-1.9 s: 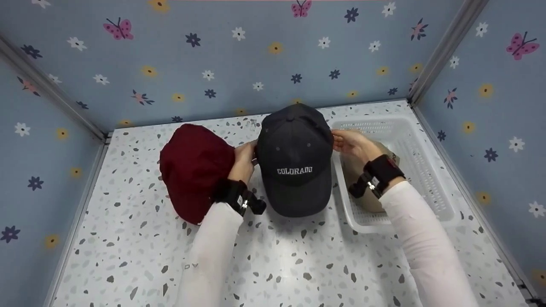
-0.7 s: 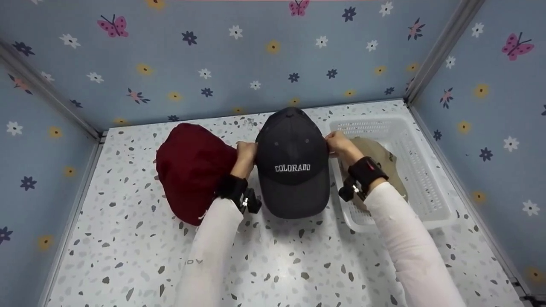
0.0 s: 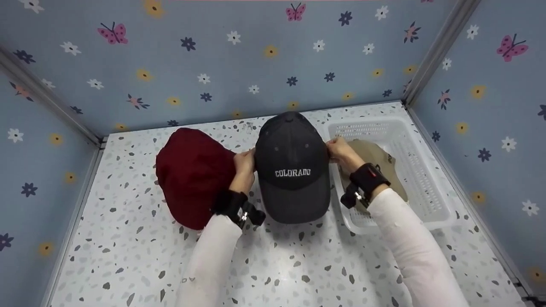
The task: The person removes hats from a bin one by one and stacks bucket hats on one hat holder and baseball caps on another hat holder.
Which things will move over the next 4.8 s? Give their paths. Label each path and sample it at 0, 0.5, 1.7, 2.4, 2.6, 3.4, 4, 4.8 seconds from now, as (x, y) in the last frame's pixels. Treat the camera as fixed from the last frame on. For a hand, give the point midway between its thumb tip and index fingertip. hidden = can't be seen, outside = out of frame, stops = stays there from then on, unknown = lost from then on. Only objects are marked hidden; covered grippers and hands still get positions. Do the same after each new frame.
left hand: (252, 147) (254, 152) (250, 154) (260, 168) (278, 176) (342, 194) (339, 202) (342, 206)
right hand: (321, 146) (317, 148) (317, 146) (332, 142) (337, 141) (370, 136) (380, 144) (382, 160)

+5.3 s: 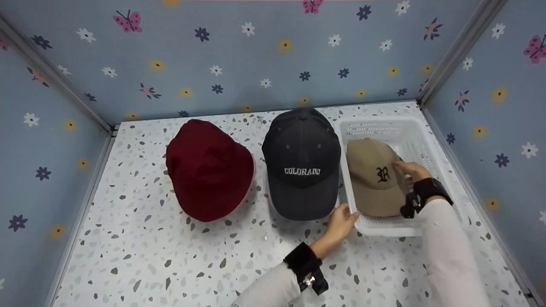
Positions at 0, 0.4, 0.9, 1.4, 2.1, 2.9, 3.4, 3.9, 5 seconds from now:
tan baseball cap with R logo: (377, 177) (378, 175) (380, 173) (379, 172) (383, 165) (390, 153) (389, 160) (387, 160) (353, 136)
left hand: (350, 206) (350, 207) (350, 207) (351, 206) (349, 205) (339, 194) (343, 191) (341, 192) (312, 178)

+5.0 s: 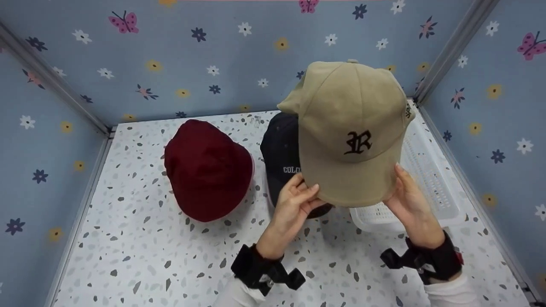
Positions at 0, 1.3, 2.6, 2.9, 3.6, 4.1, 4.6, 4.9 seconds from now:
tan baseball cap with R logo: (352, 133) (330, 134) (309, 123) (307, 133) (304, 146) (303, 152) (303, 156) (302, 158)
left hand: (311, 176) (260, 115) (255, 90) (256, 98) (258, 110) (260, 119) (261, 127) (261, 130)
right hand: (384, 158) (360, 163) (337, 151) (336, 154) (336, 165) (333, 173) (329, 179) (328, 183)

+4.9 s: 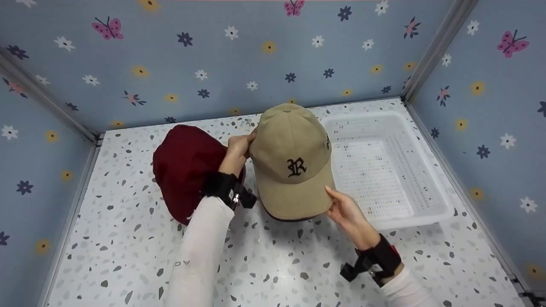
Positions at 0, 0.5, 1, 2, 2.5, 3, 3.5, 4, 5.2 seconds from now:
right hand: (319, 184) (322, 180) (329, 130) (313, 126) (313, 120) (314, 117) (314, 124) (315, 126) (318, 136)

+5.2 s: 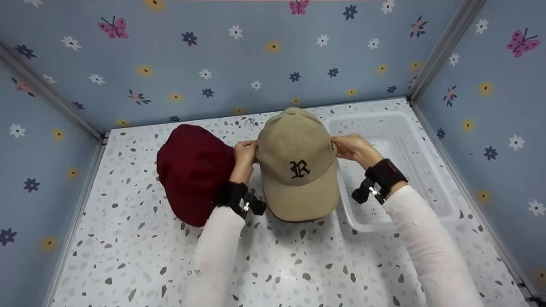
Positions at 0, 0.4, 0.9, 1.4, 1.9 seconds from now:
left hand: (255, 138) (252, 149) (257, 163) stops
right hand: (322, 137) (327, 142) (325, 153) stops

